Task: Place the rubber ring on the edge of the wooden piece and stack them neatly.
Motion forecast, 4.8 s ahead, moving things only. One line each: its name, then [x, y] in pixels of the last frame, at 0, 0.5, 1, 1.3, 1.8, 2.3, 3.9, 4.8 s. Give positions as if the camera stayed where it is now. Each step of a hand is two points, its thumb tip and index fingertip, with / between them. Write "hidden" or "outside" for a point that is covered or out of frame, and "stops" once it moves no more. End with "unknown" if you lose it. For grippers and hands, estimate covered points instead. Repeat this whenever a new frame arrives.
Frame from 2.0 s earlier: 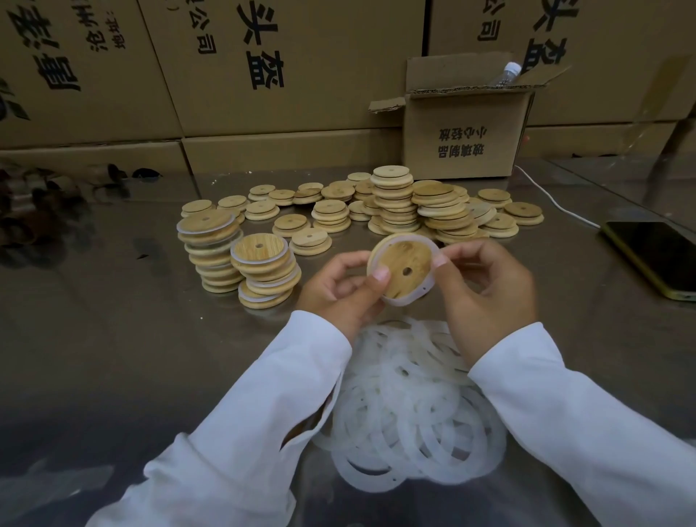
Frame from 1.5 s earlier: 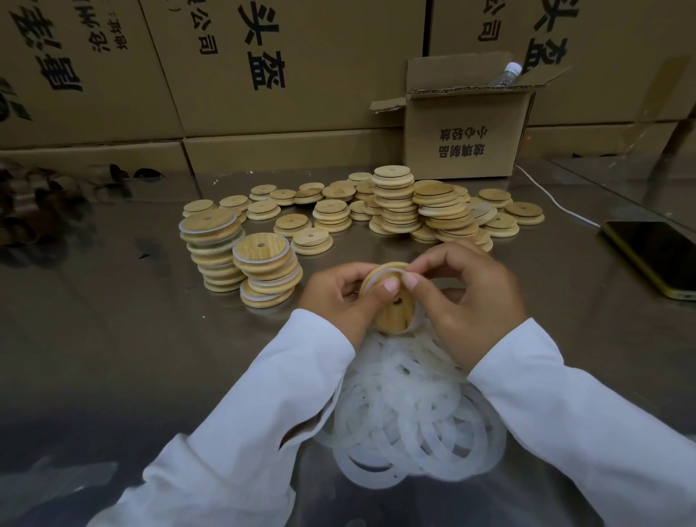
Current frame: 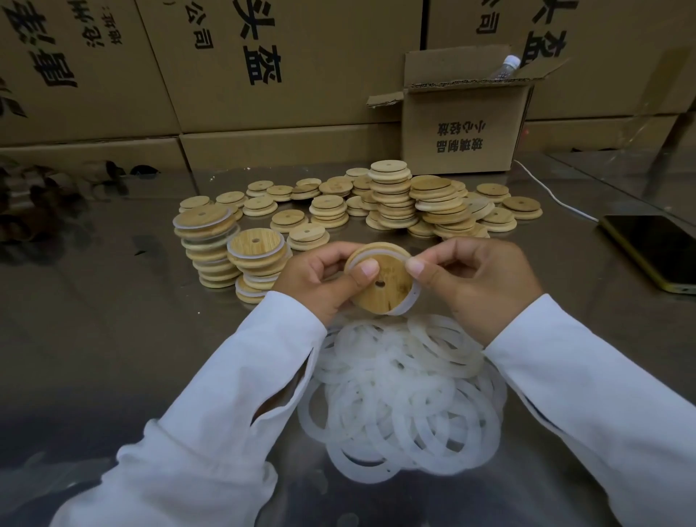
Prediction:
round wooden lid with dark grain: [381, 279] [385, 275] [383, 294] [377, 287] [368, 268] [385, 302] [377, 287] [254, 237]
translucent white rubber ring: [383, 281] [386, 277] [384, 292] [381, 286] [368, 267] [385, 299] [378, 286] [254, 240]
left hand: [379, 269]/[387, 259] [382, 271]/[382, 261] [380, 277]/[386, 261] [373, 270]/[383, 253] [363, 251]/[364, 239] [383, 270]/[388, 261] [374, 254]/[377, 246] [236, 230]/[242, 245]

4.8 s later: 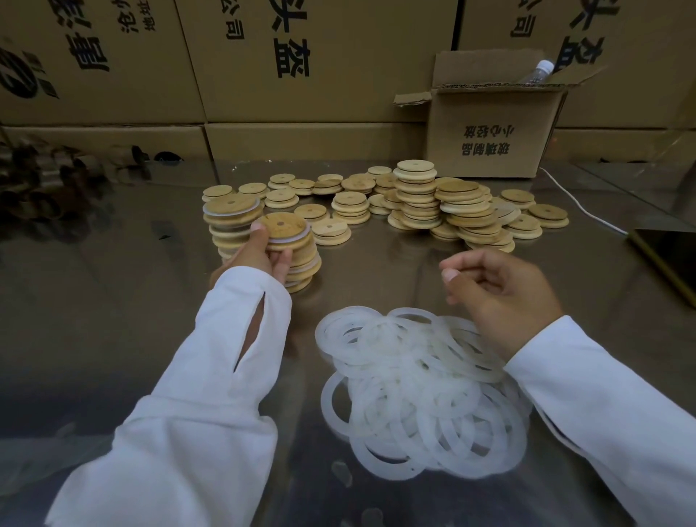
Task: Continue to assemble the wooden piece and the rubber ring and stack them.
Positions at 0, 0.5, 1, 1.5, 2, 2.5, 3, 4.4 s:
round golden wooden lid: [458, 187] [458, 187] [458, 187] [466, 183] [427, 253] [409, 276] [398, 274] [434, 287]
translucent white rubber ring: hidden hidden hidden hidden hidden hidden [468, 343] [434, 286]
left hand: [264, 220]/[268, 236] [268, 223]/[246, 233] [404, 292]/[398, 291] [426, 288]/[406, 288] [379, 233]/[407, 250] [401, 255]/[401, 248] [393, 253]/[390, 242] [429, 272]/[438, 259]
right hand: [439, 268]/[436, 265] [440, 269]/[436, 266] [497, 177]/[489, 170] [450, 183]/[464, 173] [409, 284]/[419, 226] [440, 307]/[442, 285] [451, 328]/[456, 326] [455, 263]/[460, 266]

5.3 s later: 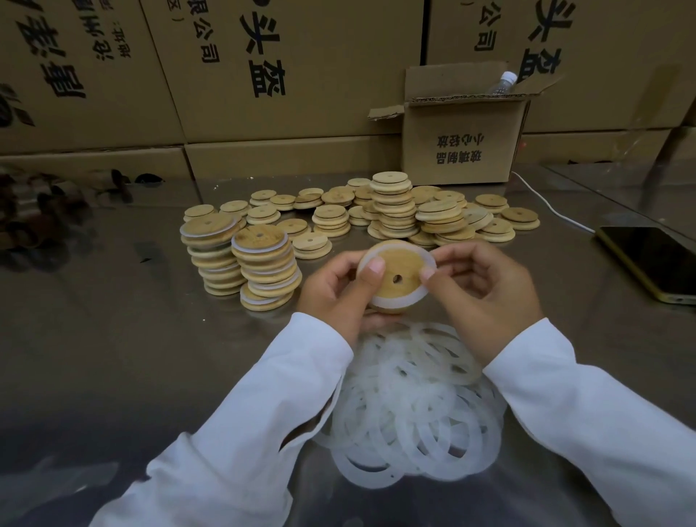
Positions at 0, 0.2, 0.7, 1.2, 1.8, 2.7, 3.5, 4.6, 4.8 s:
round golden wooden lid: [397, 277] [413, 277] [411, 280] [395, 305] [392, 290] [394, 292] [393, 283] [404, 281] [403, 285]
translucent white rubber ring: [397, 275] [412, 277] [410, 280] [397, 308] [394, 292] [396, 293] [394, 284] [405, 282] [403, 286]
left hand: [385, 265]/[395, 263] [404, 273]/[402, 262] [401, 285]/[398, 274] [402, 286]/[405, 280] [395, 271]/[399, 261] [394, 280]/[395, 267] [383, 270]/[390, 259] [403, 291]/[388, 265] [405, 296]/[396, 262]
right hand: [418, 268]/[427, 259] [434, 254]/[439, 255] [433, 256]/[437, 259] [407, 279]/[415, 284] [417, 264]/[424, 272] [419, 272]/[420, 277] [423, 260]/[421, 271] [429, 258]/[431, 267] [424, 260]/[429, 270]

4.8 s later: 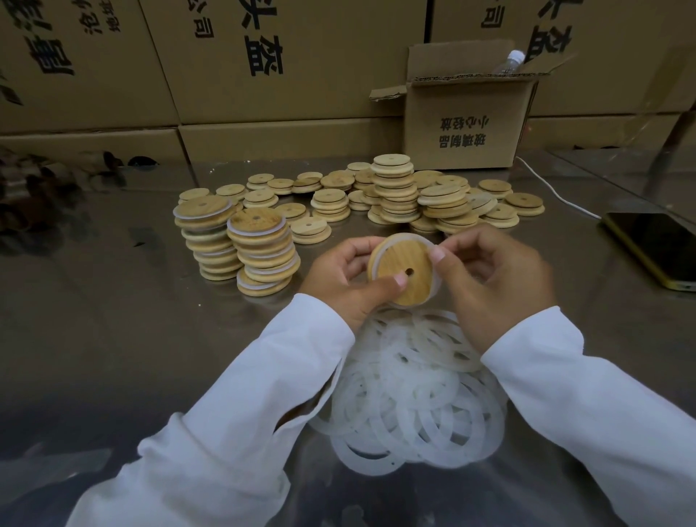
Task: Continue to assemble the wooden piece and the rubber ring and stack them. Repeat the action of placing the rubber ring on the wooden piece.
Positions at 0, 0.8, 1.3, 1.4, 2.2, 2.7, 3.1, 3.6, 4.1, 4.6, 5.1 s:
round golden wooden lid: [406, 269] [391, 268] [388, 266] [388, 267] [391, 268] [321, 206] [251, 211] stops
translucent white rubber ring: [406, 271] [394, 268] [391, 266] [391, 267] [391, 268] [318, 206] [251, 216] [246, 215] stops
left hand: [407, 281]/[398, 245] [397, 255]/[400, 239] [390, 251]/[396, 244] [390, 252]/[396, 245] [393, 253]/[399, 240] [323, 199]/[311, 179] [245, 215]/[241, 206] [238, 204]/[246, 236] [391, 271]/[392, 286] [399, 281]/[396, 303] [393, 269]/[393, 289]
right hand: [428, 244]/[433, 253] [419, 247]/[428, 255] [419, 254]/[421, 261] [421, 254]/[424, 261] [421, 255]/[421, 264] [422, 259]/[426, 263] [424, 260]/[428, 265] [425, 261]/[430, 268] [444, 237]/[447, 242] [425, 182]/[445, 181] [422, 181]/[448, 160]

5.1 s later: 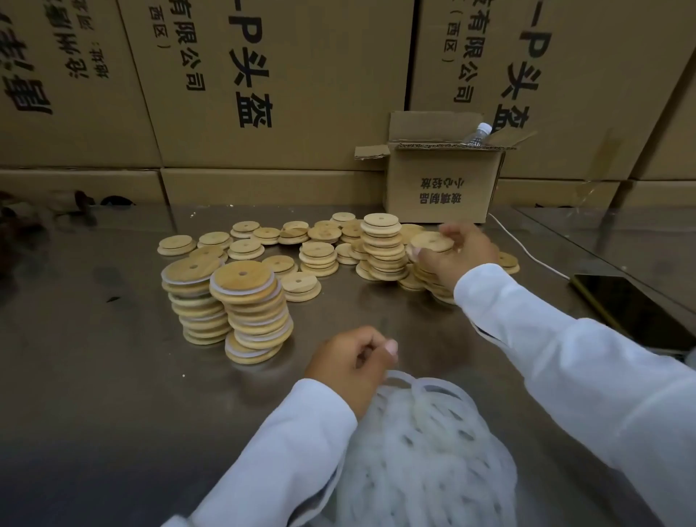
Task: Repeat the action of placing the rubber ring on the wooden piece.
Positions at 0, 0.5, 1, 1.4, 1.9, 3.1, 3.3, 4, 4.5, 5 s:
round pale wooden lid: [431, 244] [402, 343] [386, 336] [373, 335] [408, 356] [407, 343] [406, 342] [409, 373] [399, 362] [395, 353]
translucent white rubber ring: hidden hidden hidden [449, 406] [413, 361] [408, 343] [406, 340] [408, 372] [403, 365] [395, 352]
left hand: [391, 339]/[394, 362] [382, 327]/[387, 340] [372, 319]/[378, 326] [360, 313]/[369, 316] [408, 331]/[413, 330] [390, 321]/[409, 314] [392, 318]/[410, 317] [417, 363]/[416, 343] [405, 358]/[407, 337] [402, 342]/[397, 325]
right hand: [413, 245]/[436, 225] [388, 380]/[400, 307] [425, 379]/[418, 379] [428, 368]/[431, 374] [427, 330]/[429, 331] [431, 322]/[432, 326] [429, 324]/[436, 319] [421, 341]/[422, 345] [421, 336]/[425, 345] [414, 341]/[422, 335]

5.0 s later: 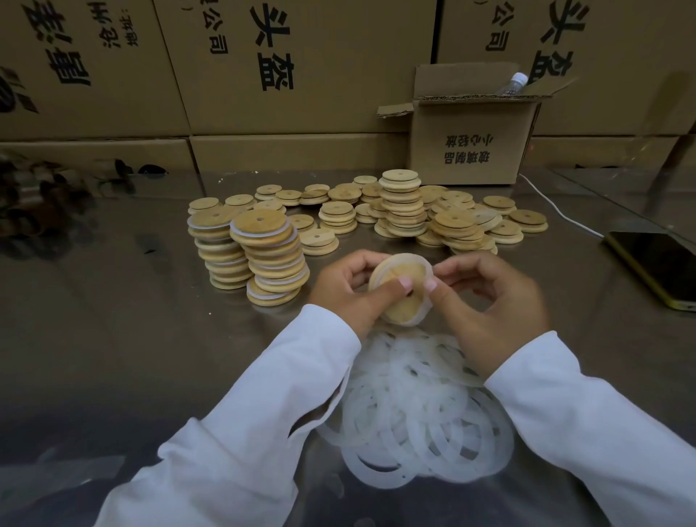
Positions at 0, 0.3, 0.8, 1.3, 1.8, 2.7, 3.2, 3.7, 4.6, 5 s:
left hand: [410, 282]/[406, 265] [405, 283]/[402, 265] [394, 271]/[396, 252] [399, 278]/[395, 260] [403, 282]/[397, 268] [394, 280]/[401, 263] [400, 283]/[398, 266] [401, 288]/[406, 270] [401, 281]/[405, 267] [404, 282]/[405, 266]
right hand: [421, 278]/[428, 271] [424, 278]/[429, 286] [426, 273]/[432, 281] [422, 277]/[430, 269] [430, 271]/[433, 272] [427, 279]/[432, 287] [427, 275]/[432, 281] [426, 281]/[433, 289] [425, 286]/[430, 282] [426, 289]/[426, 283]

